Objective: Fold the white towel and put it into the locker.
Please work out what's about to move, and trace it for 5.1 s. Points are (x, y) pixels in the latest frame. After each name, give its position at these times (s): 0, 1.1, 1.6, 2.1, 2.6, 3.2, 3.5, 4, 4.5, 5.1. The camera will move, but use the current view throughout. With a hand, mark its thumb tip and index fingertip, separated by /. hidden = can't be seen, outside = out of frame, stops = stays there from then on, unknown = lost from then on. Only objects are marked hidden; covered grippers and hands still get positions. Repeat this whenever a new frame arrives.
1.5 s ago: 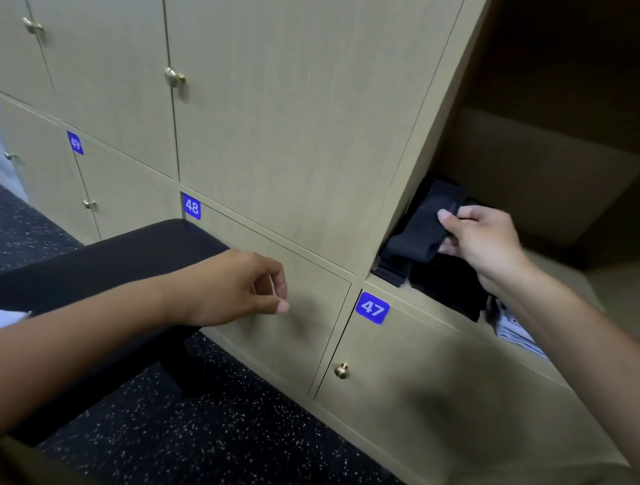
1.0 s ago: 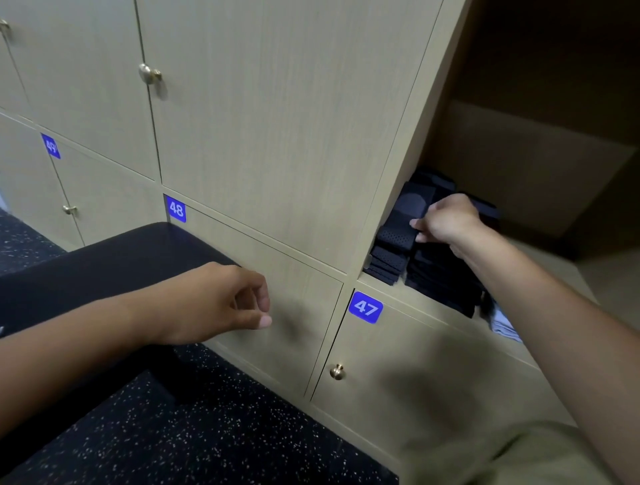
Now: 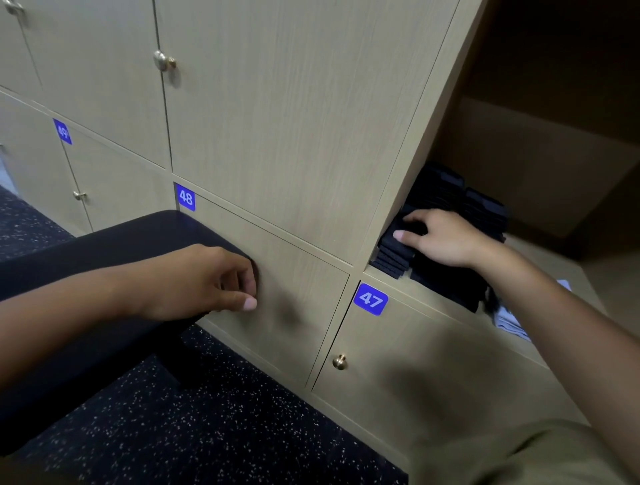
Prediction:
small white towel: hidden outside outside outside (132, 269) (248, 257) (247, 263) (261, 266) (262, 280) (260, 287)
small white towel: hidden outside outside outside (31, 322) stops
left hand: (260, 305)/(251, 300) outside outside outside (139, 212)/(129, 202) (263, 232)/(247, 239) (268, 223)/(247, 222) (258, 220)/(257, 252) (241, 235)/(238, 249) (235, 234)/(233, 249)
right hand: (393, 231)/(402, 218) (158, 322)/(161, 298) (151, 331)/(152, 312) (153, 316)/(149, 287) (111, 335)/(157, 221) (290, 182)/(246, 227) (275, 221)/(250, 235) (260, 251)/(253, 242) (286, 244)/(278, 256) (290, 250)/(285, 267)

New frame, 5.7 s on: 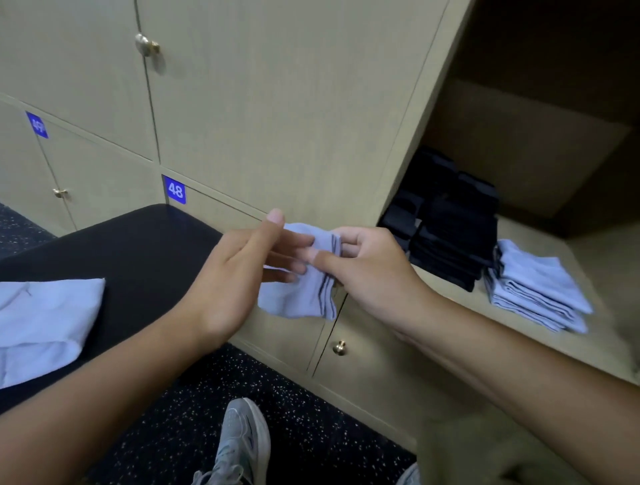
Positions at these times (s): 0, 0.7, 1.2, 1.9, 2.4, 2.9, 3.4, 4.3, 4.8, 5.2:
small white towel: (303, 280) (344, 297) (429, 288) (563, 251) (566, 259) (562, 266) stops
small white towel: (45, 325) (45, 325) hidden hidden hidden hidden hidden (43, 328) (96, 310) (159, 278)
left hand: (275, 214)/(313, 245) (330, 253)/(340, 260) (445, 233)/(427, 255) (539, 246)/(529, 225) (555, 263)/(532, 234) (552, 245)/(551, 228) (409, 218)/(405, 205) (94, 302)/(104, 270) (136, 268)/(117, 259) (191, 233)/(175, 235)
right hand: (310, 251)/(310, 254) (372, 275)/(364, 269) (436, 233)/(438, 242) (591, 231)/(597, 240) (580, 264)/(580, 255) (565, 243)/(575, 238) (425, 220)/(419, 214) (240, 269)/(239, 265) (205, 279)/(204, 272) (208, 268)/(220, 244)

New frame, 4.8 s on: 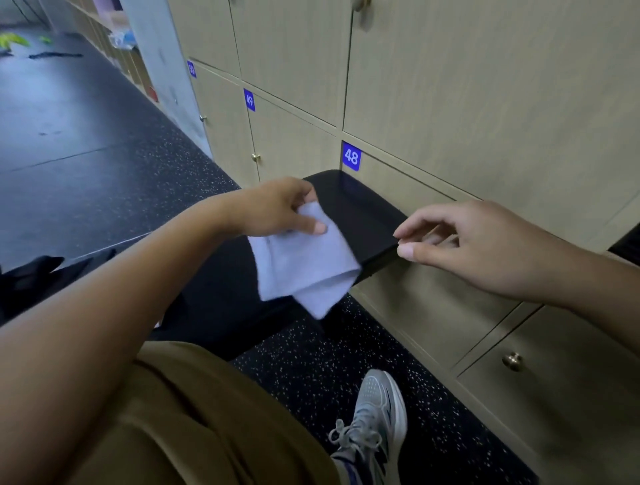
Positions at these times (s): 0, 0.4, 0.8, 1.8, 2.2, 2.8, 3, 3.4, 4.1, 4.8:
small white towel: (303, 260) (383, 241) (439, 257) (510, 213) (504, 226) (459, 277) (457, 280) (494, 275) outside outside
left hand: (325, 227)/(311, 216) (390, 198)/(375, 198) (415, 215)/(382, 200) (480, 232)/(487, 212) (472, 225)/(471, 246) (431, 224)/(412, 227) (443, 237)/(425, 239) (452, 192)/(473, 229) (608, 242)/(549, 236) outside
right hand: (399, 249)/(396, 242) (409, 238)/(416, 214) (449, 221)/(438, 230) (493, 186)/(455, 202) (506, 207)/(485, 230) (481, 257)/(474, 260) (463, 253)/(458, 260) (465, 231)/(471, 254) outside outside

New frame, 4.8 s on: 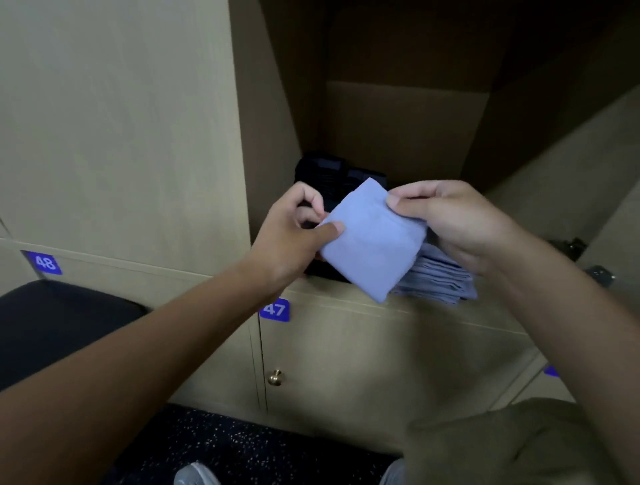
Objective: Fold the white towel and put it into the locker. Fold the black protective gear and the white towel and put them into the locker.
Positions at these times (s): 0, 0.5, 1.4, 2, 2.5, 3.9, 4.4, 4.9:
small white towel: (374, 240) (422, 212) (417, 239) (441, 226) stops
left hand: (336, 226)/(319, 217) (404, 206)/(406, 202) (425, 239)/(409, 243) (326, 240)/(324, 229) (47, 342)/(46, 327) outside outside outside
right hand: (387, 202)/(382, 201) (455, 198)/(482, 187) (421, 229)/(437, 214) (351, 205)/(351, 211) (120, 299)/(121, 291) outside outside outside

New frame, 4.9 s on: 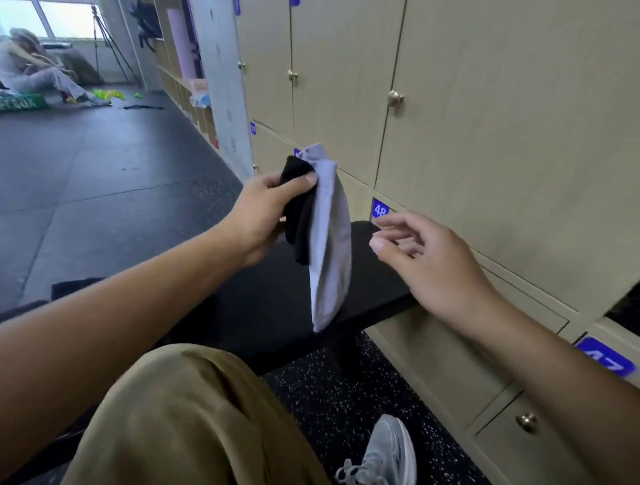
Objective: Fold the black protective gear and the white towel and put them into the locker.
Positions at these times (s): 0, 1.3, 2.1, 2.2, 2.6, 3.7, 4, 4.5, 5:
small white towel: (329, 240) (429, 292) (495, 318) (498, 324) (510, 320) outside outside hidden hidden
black protective sleeve: (297, 210) (374, 271) (459, 317) (465, 322) (492, 320) outside outside outside outside
left hand: (314, 180)/(318, 192) (379, 233)/(384, 234) (470, 274)/(487, 279) (473, 266)/(501, 286) (459, 255)/(521, 271) outside outside outside outside
right hand: (375, 239)/(373, 223) (481, 338)/(468, 324) (505, 276)/(498, 276) (502, 270)/(496, 272) (491, 259)/(499, 271) outside outside outside outside

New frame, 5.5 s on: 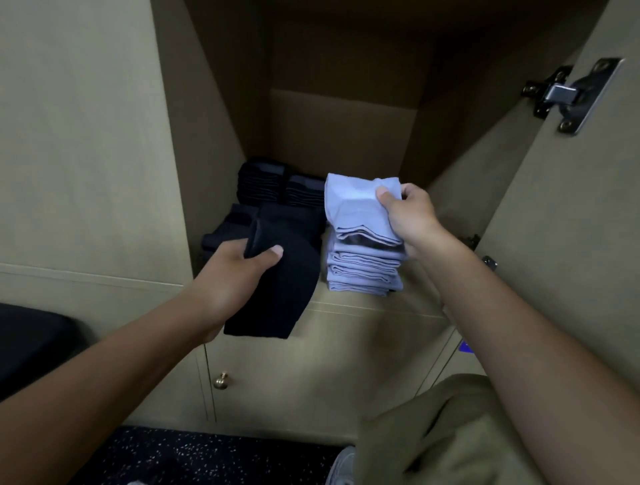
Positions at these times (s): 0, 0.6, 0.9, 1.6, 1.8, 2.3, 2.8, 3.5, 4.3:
small white towel: (362, 208) (362, 220) (348, 231) stops
black protective sleeve: (275, 280) (283, 309) (281, 305) (237, 273) (210, 265) (228, 255) (210, 278) (217, 307) (229, 322)
left hand: (279, 242)/(290, 245) (284, 269)/(294, 273) (280, 267)/(291, 271) (212, 231)/(242, 237) (176, 202)/(236, 239) (202, 229)/(199, 235) (202, 257)/(192, 271) (181, 277)/(171, 297) (223, 276)/(216, 278)
right hand: (380, 186)/(382, 196) (379, 203)/(389, 209) (357, 203)/(370, 182) (248, 242)/(247, 225) (201, 318)/(199, 264) (231, 228)/(222, 250) (221, 251)/(202, 266) (239, 273)/(227, 289) (233, 274)/(225, 291)

